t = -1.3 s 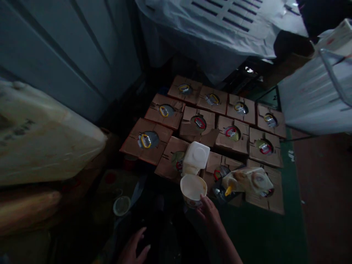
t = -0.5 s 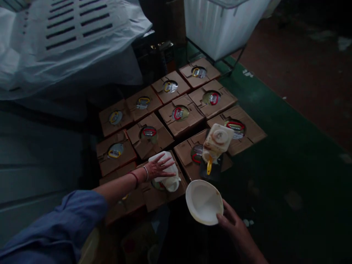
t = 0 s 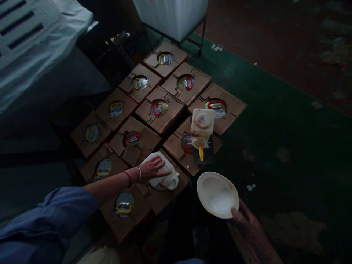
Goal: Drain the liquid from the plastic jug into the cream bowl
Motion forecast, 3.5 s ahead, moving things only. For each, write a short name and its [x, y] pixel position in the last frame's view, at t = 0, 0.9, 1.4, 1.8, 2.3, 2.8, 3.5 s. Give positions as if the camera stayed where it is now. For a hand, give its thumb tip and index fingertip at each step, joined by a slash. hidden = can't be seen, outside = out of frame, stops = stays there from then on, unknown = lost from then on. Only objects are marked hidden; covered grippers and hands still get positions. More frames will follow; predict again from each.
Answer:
cream paper bowl: [218, 195] [277, 215] outside hidden hidden hidden hidden
white plastic jug: [161, 172] [185, 186] [237, 199] [270, 223] [296, 209] outside outside
left hand: [151, 178]/[170, 172] [181, 209]/[192, 174] [246, 263]/[277, 184] outside outside outside outside
right hand: [233, 206]/[231, 193] [326, 245]/[291, 213] unknown

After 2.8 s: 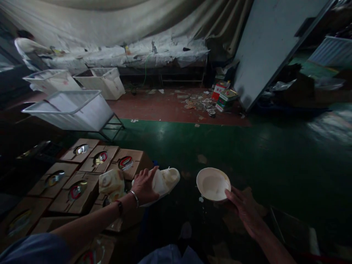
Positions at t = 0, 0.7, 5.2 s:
cream paper bowl: [213, 184] [215, 144] [130, 179]
white plastic jug: [158, 183] [188, 141] hidden
left hand: [155, 194]/[157, 167] [185, 147]/[193, 133] [115, 210]/[114, 208]
right hand: [226, 189]/[223, 184] [223, 144]/[224, 147] [125, 173]/[132, 171]

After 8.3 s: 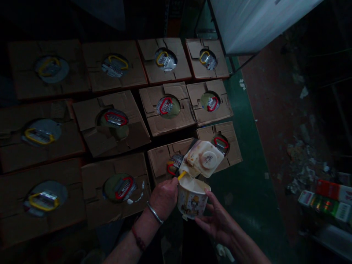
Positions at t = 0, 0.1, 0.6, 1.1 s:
right hand: [205, 190]/[197, 198] [205, 189]/[196, 199] [206, 190]/[195, 202] [201, 201]/[195, 201]

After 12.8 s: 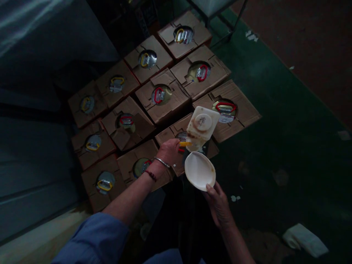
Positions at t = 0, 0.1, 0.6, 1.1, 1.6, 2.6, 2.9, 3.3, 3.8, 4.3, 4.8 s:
cream paper bowl: [200, 172] [198, 170] [196, 166] [196, 164] [195, 164] [196, 165] [196, 165] [196, 164] [195, 163] [195, 163] [197, 166]
right hand: [208, 184]/[209, 172] [206, 181]/[207, 171] [202, 175]/[202, 170] [201, 173]/[201, 171] [201, 172]/[200, 171] [201, 171]/[199, 172] [201, 170]/[199, 172] [201, 169]/[199, 171] [201, 168]/[199, 170] [201, 168]/[199, 170] [203, 177]/[204, 170]

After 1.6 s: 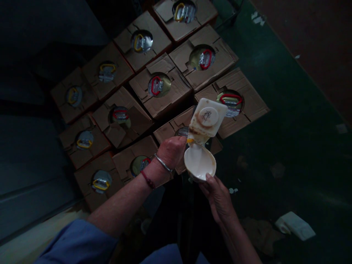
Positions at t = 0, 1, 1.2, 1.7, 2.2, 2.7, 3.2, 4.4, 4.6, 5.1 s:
cream paper bowl: [200, 164] [200, 165] [200, 164] [200, 163] [199, 163] [199, 163] [201, 166] [205, 178] [212, 185] [240, 198]
left hand: [184, 143]/[183, 146] [183, 144]/[183, 147] [183, 144]/[183, 147] [183, 144]/[183, 147] [183, 143]/[183, 147] [182, 144]/[182, 147] [181, 141]/[181, 144] [178, 143]/[179, 144] [177, 138]/[179, 133] [203, 123]/[219, 138]
right hand: [208, 173]/[205, 170] [207, 172]/[204, 172] [207, 171]/[203, 171] [207, 170]/[203, 170] [207, 169]/[203, 169] [207, 169]/[203, 170] [209, 178]/[208, 169] [217, 194]/[213, 178] [228, 204]/[220, 184] [262, 224]/[244, 196]

